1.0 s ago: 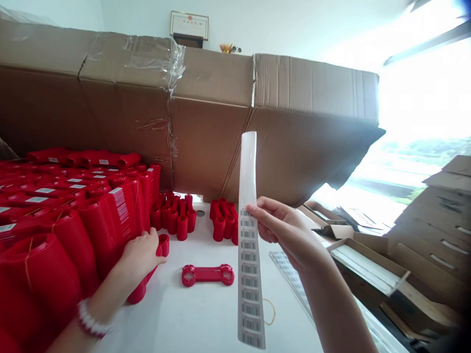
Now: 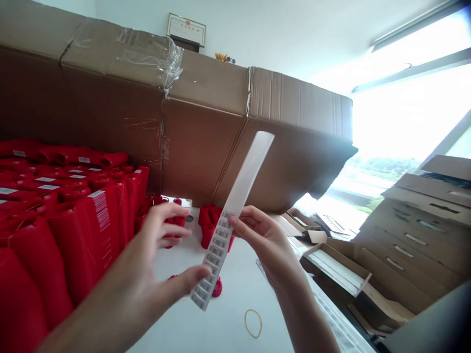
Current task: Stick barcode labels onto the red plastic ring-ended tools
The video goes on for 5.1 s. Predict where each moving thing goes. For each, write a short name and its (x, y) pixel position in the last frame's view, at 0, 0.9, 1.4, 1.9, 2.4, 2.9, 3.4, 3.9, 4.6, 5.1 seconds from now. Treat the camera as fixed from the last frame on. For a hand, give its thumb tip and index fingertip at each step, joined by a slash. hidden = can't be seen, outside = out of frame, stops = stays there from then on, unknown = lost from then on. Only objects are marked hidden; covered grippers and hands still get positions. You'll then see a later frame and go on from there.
white barcode label strip: (229, 220) (244, 232) (255, 238) (282, 221) (289, 219) (285, 222) (276, 225) (262, 237) (225, 252) (222, 256)
bunch of red ring-ended tools: (197, 285) (197, 285) (197, 285) (198, 285) (200, 288) (199, 291) (192, 296) (200, 286) (193, 252) (195, 238)
left hand: (201, 259)/(184, 224) (231, 294)/(223, 277) (235, 331)/(237, 293) (198, 287)/(198, 280) (201, 290)/(198, 292) (200, 294)/(201, 290) (202, 297)/(198, 291) (223, 280)/(215, 286) (216, 242)/(205, 259) (208, 239)/(204, 247)
right hand: (229, 215)/(230, 219) (240, 206)/(239, 214) (250, 206)/(249, 212) (274, 206)/(270, 209) (278, 209)/(274, 210) (272, 213)/(270, 212) (265, 215)/(263, 218) (257, 212)/(255, 223) (215, 249)/(208, 243) (206, 227)/(221, 254)

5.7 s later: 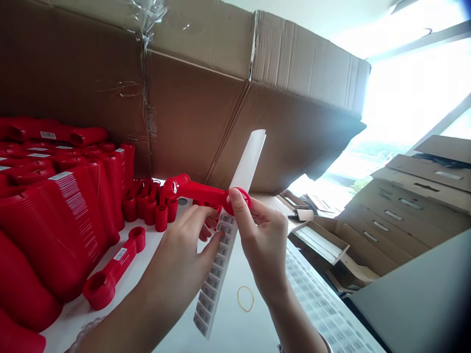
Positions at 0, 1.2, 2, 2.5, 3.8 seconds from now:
white barcode label strip: (228, 226) (237, 233) (234, 232) (233, 232) (244, 232)
bunch of red ring-ended tools: (206, 194) (213, 192) (211, 195) (210, 195) (223, 184)
barcode sticker: (228, 218) (199, 198) (204, 198) (204, 198) (219, 185)
barcode sticker: hidden (203, 215) hidden hidden (177, 146)
barcode sticker: hidden (198, 246) (201, 248) (203, 248) (201, 217)
barcode sticker: hidden (193, 270) (196, 266) (199, 265) (174, 284)
left hand: (220, 230)/(223, 225) (198, 190)/(191, 205) (199, 190)/(192, 204) (198, 191)/(192, 201) (151, 176)/(127, 167)
right hand: (230, 189)/(236, 226) (243, 183)/(237, 216) (242, 187)/(238, 223) (241, 189)/(234, 223) (257, 180)/(250, 213)

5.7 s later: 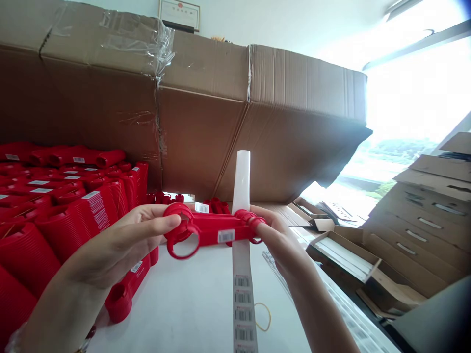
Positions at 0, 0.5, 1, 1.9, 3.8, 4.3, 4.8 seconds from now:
white barcode label strip: (241, 251) (242, 257) (246, 254) (247, 251) (253, 248) stops
bunch of red ring-ended tools: (216, 228) (210, 222) (211, 224) (216, 233) (221, 224) (222, 220) (218, 220)
barcode sticker: (226, 235) (232, 275) (234, 269) (235, 280) (242, 268) (249, 263) hidden
barcode sticker: (202, 208) (189, 199) (161, 202) (209, 232) (219, 222) (230, 221) (244, 270)
barcode sticker: hidden hidden (152, 244) (197, 274) hidden hidden hidden
barcode sticker: hidden hidden (136, 274) (189, 290) hidden hidden hidden
left hand: (183, 213)/(193, 225) (186, 194)/(183, 213) (159, 197)/(165, 199) (210, 222)/(190, 214) unknown
right hand: (240, 218)/(232, 227) (236, 232)/(230, 239) (245, 229)/(245, 242) (245, 233)/(242, 247) (252, 223)/(247, 235) (245, 219)/(247, 225) (246, 222)/(248, 236)

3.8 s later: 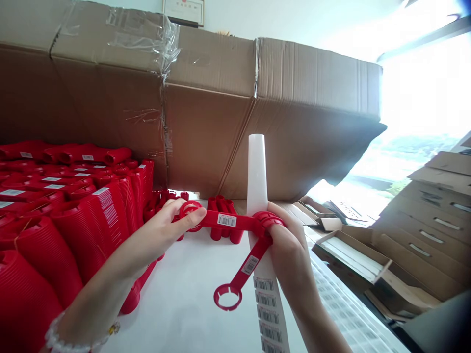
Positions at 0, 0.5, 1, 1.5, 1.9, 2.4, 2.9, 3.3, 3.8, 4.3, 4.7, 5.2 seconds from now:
white barcode label strip: (261, 245) (261, 252) (262, 248) (257, 247) (257, 244) (258, 245) (259, 239) (254, 235) (254, 247) (252, 251) (256, 249) (251, 252)
bunch of red ring-ended tools: (228, 222) (229, 218) (226, 217) (224, 232) (224, 233) (226, 235) (232, 230) (227, 228) (220, 223) (220, 228) (220, 217) (218, 231)
barcode sticker: (227, 220) (238, 219) (252, 267) (244, 274) (242, 278) (245, 282) (244, 278) (234, 278) (247, 271) (249, 272) hidden hidden
barcode sticker: hidden hidden hidden (216, 241) (220, 237) (221, 238) (224, 227) (215, 223) (221, 222) (222, 236) (241, 264) (237, 278)
barcode sticker: hidden hidden hidden (198, 309) (218, 276) (217, 278) hidden hidden hidden hidden hidden (210, 235)
right hand: (260, 221)/(256, 232) (253, 217)/(255, 223) (254, 220)/(256, 233) (254, 226)/(252, 242) (256, 230)/(252, 244) (257, 234)/(251, 244) (262, 238)/(251, 243) (257, 237)/(250, 240) (248, 222)/(249, 234) (244, 223)/(241, 226) (251, 224)/(245, 230) (246, 230)/(243, 239)

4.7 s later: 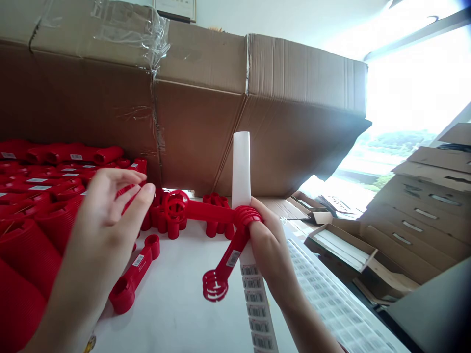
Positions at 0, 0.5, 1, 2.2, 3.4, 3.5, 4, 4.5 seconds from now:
white barcode label strip: (247, 243) (242, 246) (238, 249) (227, 251) (240, 234) (239, 234) (243, 241) (240, 244)
bunch of red ring-ended tools: (212, 214) (210, 226) (206, 232) (202, 237) (211, 227) (210, 225) (215, 210) (213, 211)
barcode sticker: (233, 258) (228, 272) (229, 279) (223, 288) (226, 282) (225, 281) (234, 258) (239, 261)
barcode sticker: hidden (200, 231) (196, 232) (193, 236) (203, 223) (202, 221) (215, 208) (217, 210)
left hand: (155, 184)/(147, 183) (187, 219)/(158, 237) (186, 222)/(163, 233) (194, 215)/(174, 212) (219, 215)/(190, 208) (215, 213)/(190, 205) (171, 194)/(166, 183) (166, 198)/(161, 179)
right hand: (243, 219)/(237, 225) (238, 225)/(234, 234) (234, 231)/(225, 236) (227, 236)/(222, 240) (242, 234)/(237, 237) (241, 234)/(237, 237) (239, 212)/(234, 219) (232, 211)/(232, 219)

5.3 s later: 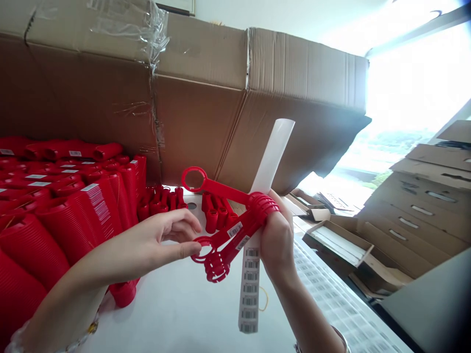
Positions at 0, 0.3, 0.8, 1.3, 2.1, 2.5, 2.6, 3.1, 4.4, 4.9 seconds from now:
white barcode label strip: (254, 226) (246, 234) (244, 237) (253, 222) (253, 215) (255, 215) (255, 219) (255, 242) stops
bunch of red ring-ended tools: (233, 222) (221, 219) (224, 219) (231, 215) (231, 214) (233, 214) (234, 213) (233, 214) (233, 242) (232, 244)
barcode sticker: (235, 229) (224, 234) (221, 238) (226, 231) (225, 230) (227, 229) (228, 229) (231, 232) (231, 264) (230, 267)
barcode sticker: hidden hidden hidden hidden hidden hidden (256, 267) (260, 267) (212, 220) (212, 219)
barcode sticker: hidden hidden hidden hidden hidden hidden (256, 278) (263, 280) (201, 266) (202, 261)
left hand: (204, 238)/(202, 233) (192, 217)/(178, 205) (217, 233)/(216, 230) (238, 265)/(244, 262) (239, 253)/(244, 263) (246, 258)/(248, 267) (252, 263)/(254, 272) (260, 268)/(260, 281) (203, 210)/(202, 227) (208, 211)/(202, 223)
right hand: (255, 204)/(255, 211) (245, 205)/(243, 211) (245, 214)/(246, 220) (256, 218)/(260, 218) (259, 224)/(262, 222) (258, 221)/(262, 219) (260, 217)/(264, 218) (253, 210)/(255, 215) (251, 223)/(253, 229) (247, 220)/(254, 231)

